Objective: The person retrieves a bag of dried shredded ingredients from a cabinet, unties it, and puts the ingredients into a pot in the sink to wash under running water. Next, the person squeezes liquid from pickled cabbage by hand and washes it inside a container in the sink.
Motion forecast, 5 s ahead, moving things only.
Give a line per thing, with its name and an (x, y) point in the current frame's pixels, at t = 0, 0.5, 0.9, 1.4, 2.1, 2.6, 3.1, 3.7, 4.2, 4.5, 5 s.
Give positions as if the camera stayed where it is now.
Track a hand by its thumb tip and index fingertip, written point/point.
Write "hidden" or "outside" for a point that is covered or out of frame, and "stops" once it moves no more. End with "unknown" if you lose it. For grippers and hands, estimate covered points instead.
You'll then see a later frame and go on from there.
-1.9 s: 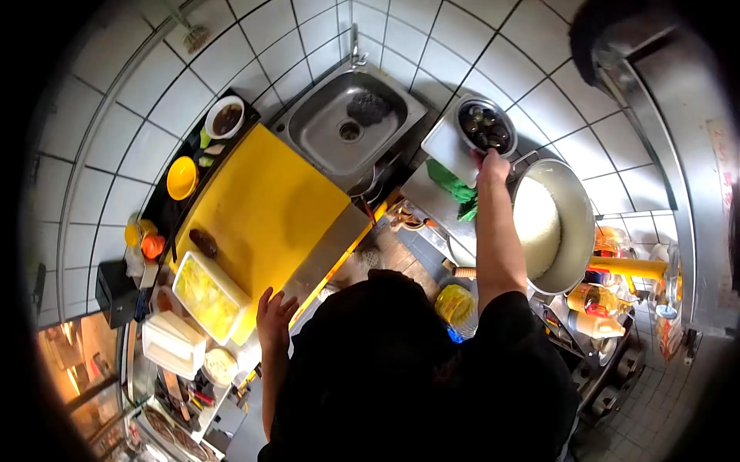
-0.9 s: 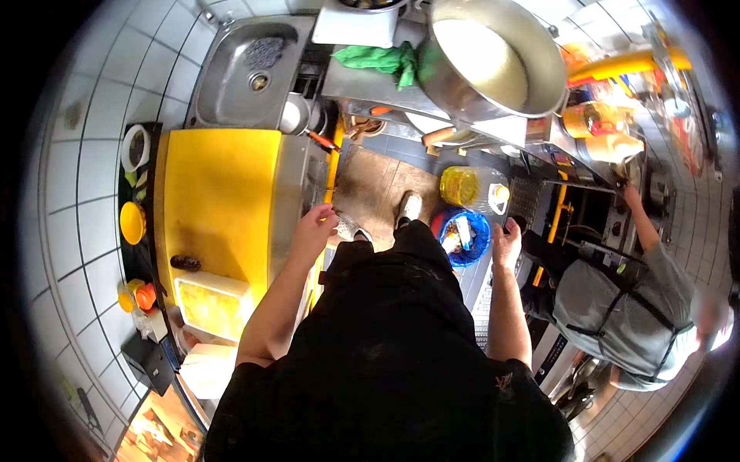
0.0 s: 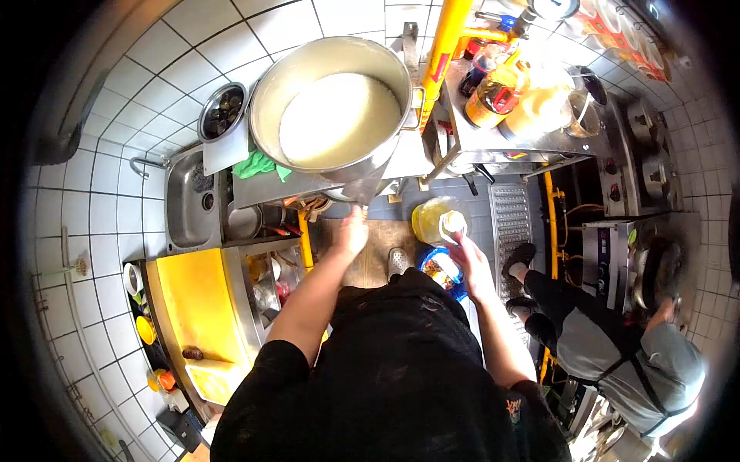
wooden-handled cleaver: (365, 182) (301, 254) (196, 313) (198, 314) (191, 314) (194, 313) (191, 286) stops
left hand: (363, 223)/(356, 209) (304, 301)/(299, 297) (233, 336)/(224, 338) (231, 336)/(221, 333) (209, 362)/(199, 370) (214, 380)/(193, 378) (209, 383)/(199, 382) (197, 402)/(189, 402) (187, 409)/(176, 409) (183, 410)/(173, 412) (194, 404)/(184, 407)
right hand: (463, 239)/(452, 234) (388, 157)/(377, 148) (316, 234)/(316, 234) (225, 258)/(232, 260) (188, 293)/(187, 287) (229, 345)/(225, 349) (219, 301)/(215, 304) (187, 367)/(181, 366) (178, 384)/(189, 384) (186, 379)/(202, 381) (179, 380)/(187, 395)

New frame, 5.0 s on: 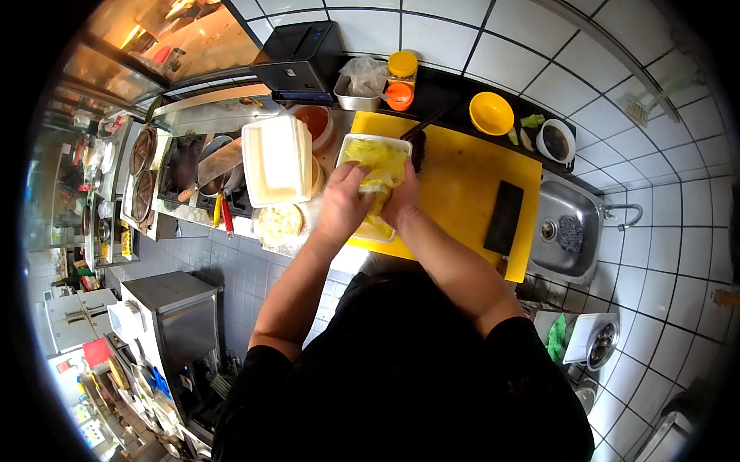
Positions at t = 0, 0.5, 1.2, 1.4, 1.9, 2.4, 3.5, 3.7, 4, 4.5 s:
clump of pickled cabbage: (379, 176) (377, 182) (368, 174) (367, 176) (374, 172) (376, 181) (374, 184) (375, 184) (376, 185) (459, 179)
left hand: (368, 191)/(368, 169) (373, 196)/(368, 165) (366, 166)/(360, 161) (371, 174)/(363, 165) (379, 176)/(374, 172) (377, 173)/(374, 172) (375, 171)/(371, 173) (375, 173)/(371, 174) (380, 175)/(376, 172) (366, 215)/(377, 170)
right hand: (409, 157)/(375, 149) (388, 161)/(365, 159) (402, 157)/(379, 157) (402, 157)/(376, 158) (386, 160)/(365, 163) (381, 166)/(367, 164) (376, 168)/(367, 165) (376, 168)/(367, 165) (378, 165)/(366, 163) (476, 163)/(465, 167)

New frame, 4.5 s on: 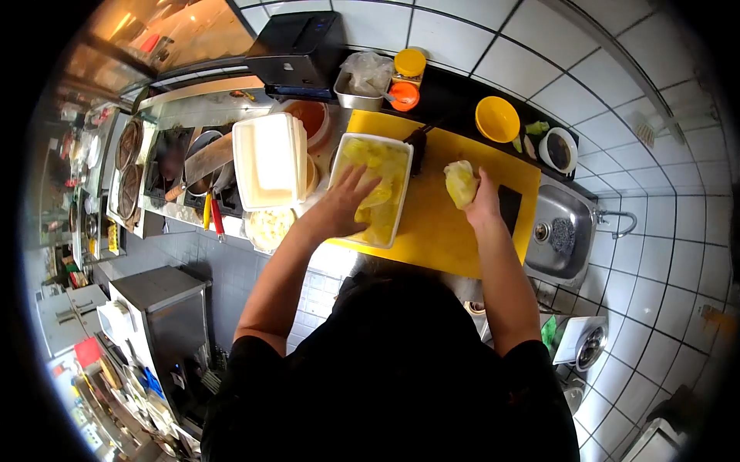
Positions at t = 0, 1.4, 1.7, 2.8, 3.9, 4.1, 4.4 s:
clump of pickled cabbage: hidden hidden hidden (382, 193) (374, 180) (380, 188) (382, 188)
left hand: (366, 222)/(379, 177) (378, 192)/(393, 178) (374, 185)/(382, 177) (377, 200)/(376, 177) (382, 183)/(377, 168) (392, 186)/(390, 164) (388, 183)/(391, 172)
right hand: (479, 169)/(467, 172) (461, 189)/(466, 181) (462, 194)/(466, 186) (409, 169)/(376, 163) (393, 164)/(370, 162) stops

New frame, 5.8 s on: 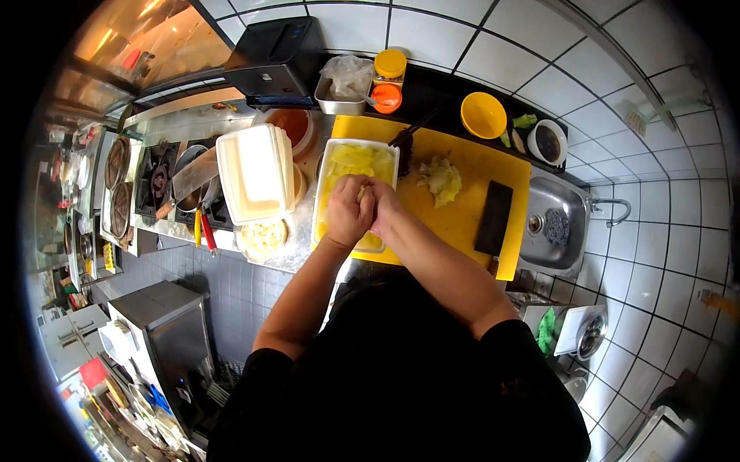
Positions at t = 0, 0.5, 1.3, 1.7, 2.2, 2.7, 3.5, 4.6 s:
clump of pickled cabbage: (364, 200) (424, 196) (465, 184) (461, 184) (468, 184) stops
clump of pickled cabbage: hidden hidden hidden (349, 193) (364, 179) (373, 189) (382, 194) (377, 189)
left hand: (370, 190)/(367, 176) (385, 203)/(375, 161) (351, 213)/(359, 198) (347, 199)/(351, 191) (352, 185)/(350, 169) (383, 199)/(376, 186) (367, 202)/(370, 192) (370, 196)/(366, 198)
right hand: (366, 178)/(348, 177) (441, 170)/(418, 166) (481, 174)/(484, 173) (474, 179)/(476, 173) (396, 174)/(365, 172) (381, 170)/(356, 172) (370, 179)/(353, 176) (357, 175)/(344, 181)

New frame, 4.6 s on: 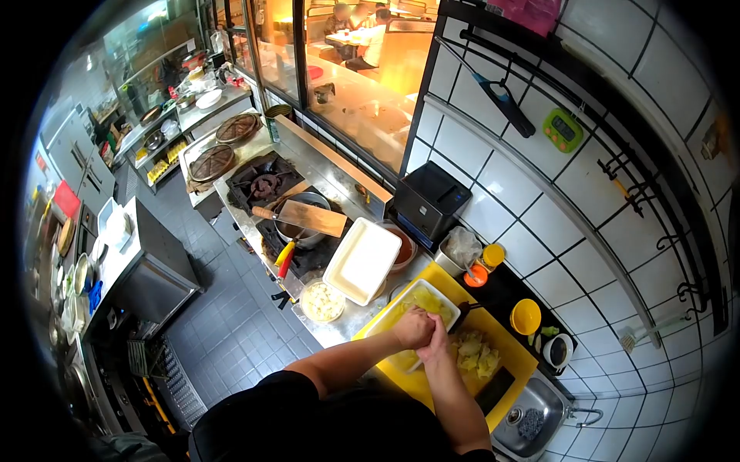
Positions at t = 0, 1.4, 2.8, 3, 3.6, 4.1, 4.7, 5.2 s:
white rectangular tub of pickled cabbage: (413, 325) (413, 325) (471, 386) (500, 408) (541, 423) (535, 418) (530, 412) (524, 412)
clump of pickled cabbage: (425, 330) (477, 356) hidden (471, 362) stops
left hand: (431, 331)/(427, 331) (370, 344)/(366, 336) (427, 391)/(435, 388) (467, 411)/(471, 409) (533, 425)/(532, 423) (533, 420)/(527, 413) (536, 416)/(532, 400) (533, 417)/(537, 395)
right hand: (431, 313)/(419, 311) (468, 357)/(481, 349) (497, 396)/(519, 394) (526, 402)/(544, 406) (556, 413)/(559, 416) (552, 411)/(553, 413) (545, 411)/(542, 414) (537, 413)/(532, 415)

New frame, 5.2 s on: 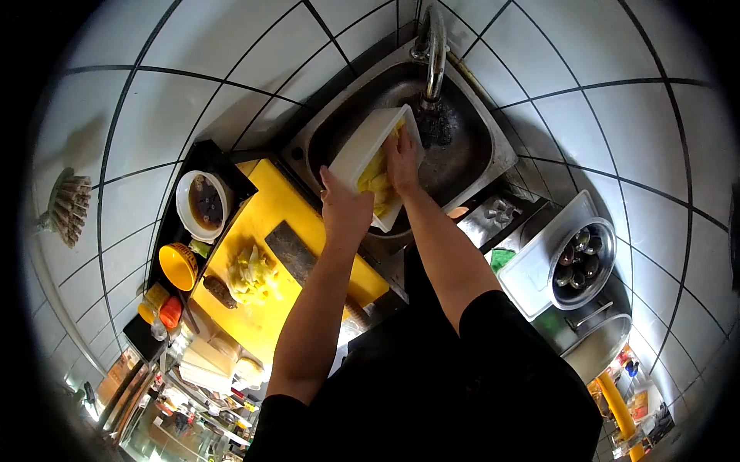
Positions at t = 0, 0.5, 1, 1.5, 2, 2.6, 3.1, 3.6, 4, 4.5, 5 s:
white rectangular tub of pickled cabbage: (373, 167) (380, 161) (381, 159) (381, 159) (382, 154) (371, 149) (374, 154) (375, 153) (372, 154) (373, 151) (388, 144)
left hand: (365, 196)/(323, 172) (374, 192)/(333, 157) (370, 190)/(331, 157) (367, 192)/(332, 158) (372, 201)/(341, 154) (372, 213)/(341, 149) (379, 211)/(345, 152) (376, 211)/(343, 151) (375, 209)/(343, 149) (384, 197)/(349, 147) (360, 164)/(337, 152)
right hand: (388, 135)/(403, 127) (394, 135)/(409, 124) (391, 134)/(407, 123) (388, 133)/(407, 122) (377, 140)/(391, 121) (389, 129)/(377, 117) (377, 139)/(376, 123) (389, 135)/(372, 121) (392, 135)/(374, 124) (382, 140)/(358, 133) (381, 123)/(393, 113)

